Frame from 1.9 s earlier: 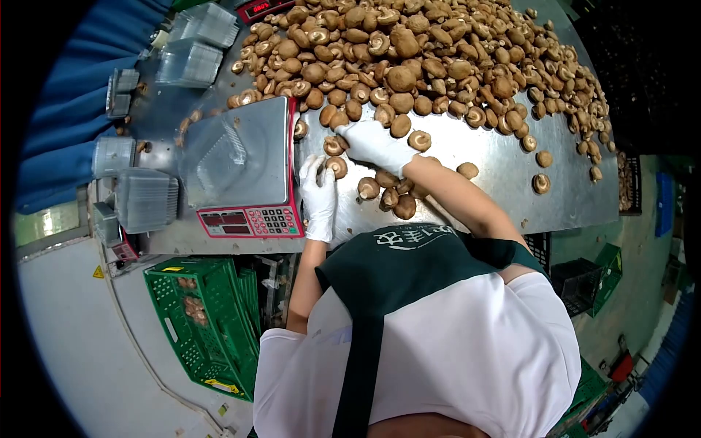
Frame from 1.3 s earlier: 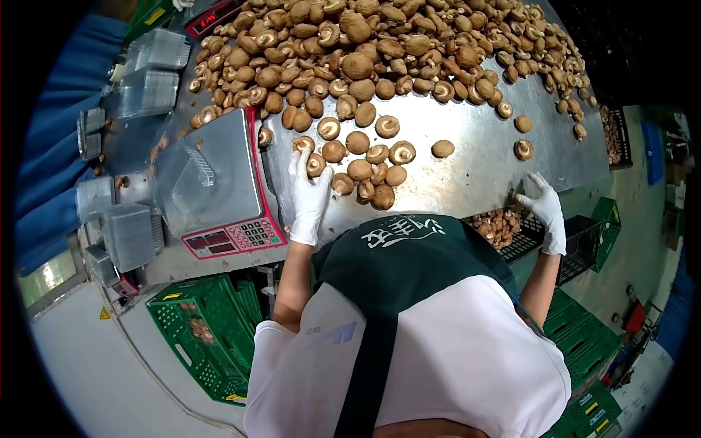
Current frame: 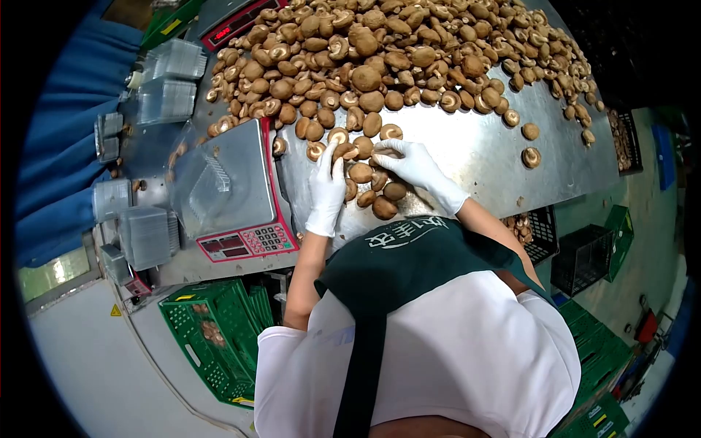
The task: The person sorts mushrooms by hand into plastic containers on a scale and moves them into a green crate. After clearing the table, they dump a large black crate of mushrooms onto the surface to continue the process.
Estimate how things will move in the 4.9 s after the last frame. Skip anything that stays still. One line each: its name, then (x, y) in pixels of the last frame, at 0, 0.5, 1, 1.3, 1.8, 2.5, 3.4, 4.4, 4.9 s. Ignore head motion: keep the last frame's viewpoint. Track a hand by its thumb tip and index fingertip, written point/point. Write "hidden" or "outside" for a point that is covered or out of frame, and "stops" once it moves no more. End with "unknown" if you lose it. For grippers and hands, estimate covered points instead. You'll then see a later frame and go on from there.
handful of brown mushrooms: (366, 170) (366, 172) (365, 180) (367, 178) (356, 146) (357, 157) (274, 148) (199, 192) (199, 192)
left hand: (342, 161)/(336, 143) (364, 188)/(362, 175) (347, 211)/(318, 180) (374, 220)/(350, 169) (359, 172)/(325, 127) (358, 174)/(339, 147) (273, 169)/(252, 138) (154, 214)/(145, 206) (187, 181)/(168, 168)
right hand: (374, 159)/(376, 150) (383, 172)/(379, 177) (453, 196)/(466, 162) (400, 199)/(393, 155) (379, 167)/(375, 113) (378, 172)/(375, 132) (289, 161)/(277, 114) (328, 154)/(336, 122) (352, 152)/(348, 127)

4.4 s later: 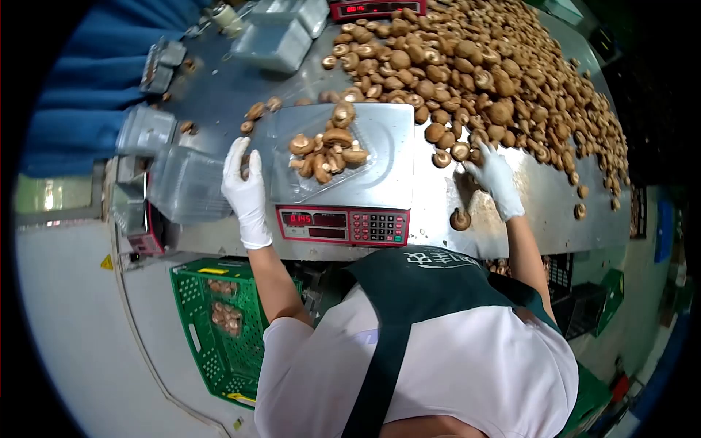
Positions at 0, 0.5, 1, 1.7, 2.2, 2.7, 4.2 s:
large brown mushroom: (343, 114) (343, 114) (343, 114) (303, 132) (305, 132) (303, 134) (339, 185)
left hand: (257, 154)/(248, 139) (334, 131)/(310, 107) (288, 157)/(281, 151) (287, 171)/(279, 160) (272, 133)/(265, 123) (298, 172)/(278, 151) (334, 200)/(326, 173)
right hand: (463, 165)/(475, 141) (471, 170)/(476, 148) (477, 148)/(479, 143) (311, 143)/(305, 105) (350, 113)/(351, 101) (310, 139)/(308, 115) (346, 195)/(332, 169)

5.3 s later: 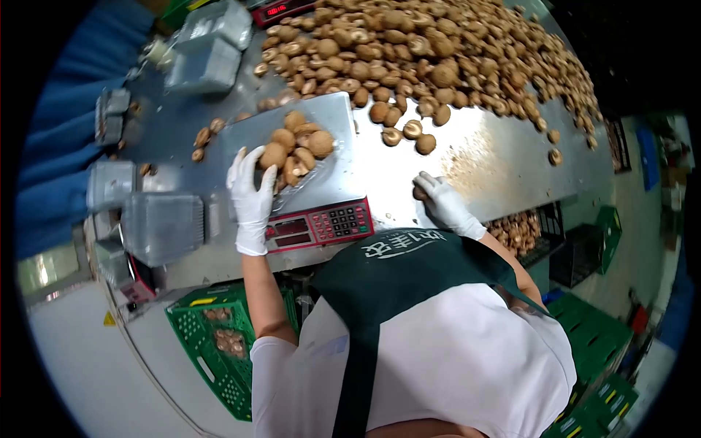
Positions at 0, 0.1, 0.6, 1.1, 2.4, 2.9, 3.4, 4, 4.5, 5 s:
clear plastic clamshell container: (294, 150) (294, 150) (294, 150) (294, 150) (294, 150) (294, 150) (294, 140) (298, 148) (325, 178) (335, 240)
handful of brown mushrooms: (295, 150) (295, 150) (295, 150) (295, 150) (295, 150) (295, 150) (295, 150) (296, 149) (322, 178) (338, 250)
dark brown mushroom: (423, 191) (420, 176) (278, 181) (284, 180) (272, 179) (271, 181) (271, 181) (272, 180) hidden hidden
left hand: (272, 168)/(260, 151) (257, 167)/(249, 152) (236, 174)/(233, 167) (210, 142)/(210, 139) (212, 192)/(207, 183) (214, 158)/(212, 152) (209, 124)/(210, 121) (260, 200)/(257, 192) (306, 229)/(281, 220) (293, 281)/(271, 290)
right hand: (423, 198)/(419, 178) (416, 184)/(415, 165) (280, 190)/(262, 159) (381, 114)/(375, 92) (269, 188)/(261, 158) (278, 163)/(271, 150) (370, 101)/(367, 94) (334, 149)/(337, 147) (371, 170)/(367, 165) (352, 212)/(349, 216)

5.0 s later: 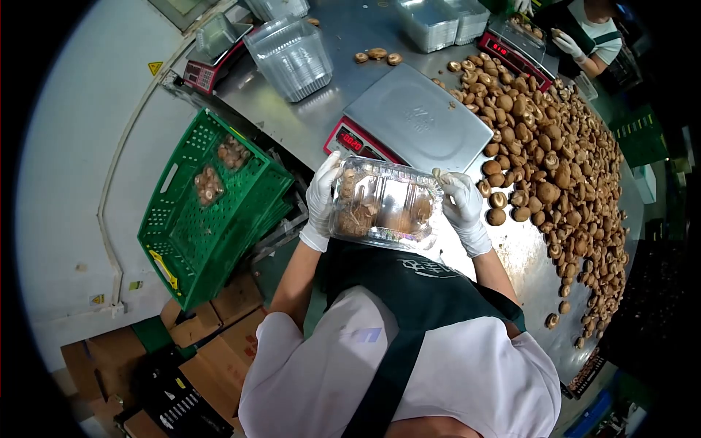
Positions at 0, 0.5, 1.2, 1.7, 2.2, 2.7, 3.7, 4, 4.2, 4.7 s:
clear plastic clamshell container: (386, 204) (263, 176) (187, 196) (196, 191) (211, 192) (190, 226) hidden hidden hidden hidden
clear plastic clamshell container: hidden hidden hidden hidden hidden hidden (288, 44) (287, 46) (284, 45) (285, 58)
handful of brown mushrooms: (383, 210) (278, 176) (201, 197) (206, 192) (218, 193) (193, 223) hidden hidden hidden hidden
left hand: (352, 182)/(340, 166) (248, 168)/(251, 142) (184, 183)/(196, 166) (202, 175)/(202, 165) (203, 193)/(212, 176) (186, 217)/(182, 225) (289, 56)/(292, 48) (285, 49)/(285, 55) (284, 50)/(283, 54) (278, 51)/(277, 53)
right hand: (438, 190)/(443, 186) (327, 170)/(323, 162) (252, 168)/(235, 166) (250, 170)/(235, 168) (239, 203)/(235, 196) (270, 191)/(266, 183) (342, 202)/(346, 200) (380, 223)/(382, 220) (403, 228)/(405, 227) (435, 243)/(435, 238)

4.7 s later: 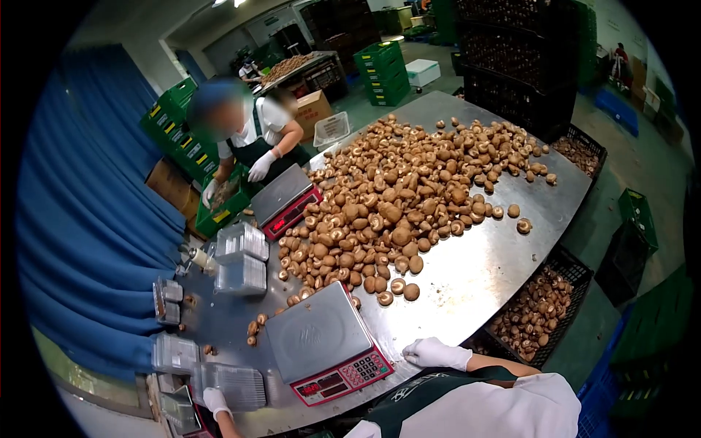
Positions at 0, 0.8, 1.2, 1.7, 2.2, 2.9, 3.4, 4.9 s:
clear plastic clamshell container: (225, 387) (295, 336) (313, 333) stops
handful of brown mushrooms: hidden hidden (404, 244) (406, 245) (427, 293) (428, 288) (438, 294) (444, 290)
left hand: (217, 391)/(217, 392) (300, 355)/(300, 352) (345, 312)/(335, 301) (417, 251)/(395, 234) (432, 311)/(420, 292) (421, 289)/(394, 269) (421, 312)/(398, 298) (443, 322)/(409, 295)
right hand: (408, 359)/(406, 356) (432, 334)/(430, 333) (437, 271)/(436, 269) (412, 237)/(412, 220) (446, 297)/(435, 281) (428, 269)/(420, 251) (483, 251)/(482, 236) (465, 288)/(458, 256)

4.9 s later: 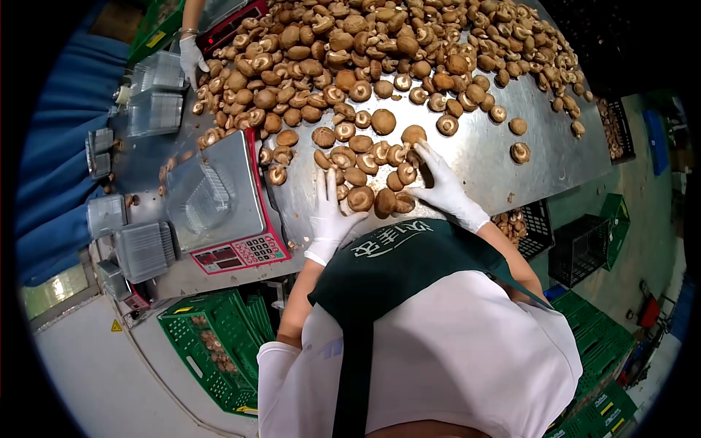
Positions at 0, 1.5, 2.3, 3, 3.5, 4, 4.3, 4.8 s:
handful of brown mushrooms: (378, 186) (376, 186) (192, 209) (202, 211) stops
left hand: (365, 219)/(330, 171) (378, 217)/(350, 166) (217, 227)/(169, 187) (181, 216)/(166, 201) (181, 222)/(169, 209) (166, 242)/(158, 232) (157, 234)/(150, 225) (229, 212)/(217, 190)
right hand: (408, 193)/(417, 146) (389, 207)/(385, 165) (217, 214)/(185, 192) (287, 154)/(289, 129) (303, 182)/(292, 151) (286, 155)/(283, 132) (304, 155)/(302, 144) (237, 164)/(240, 152)

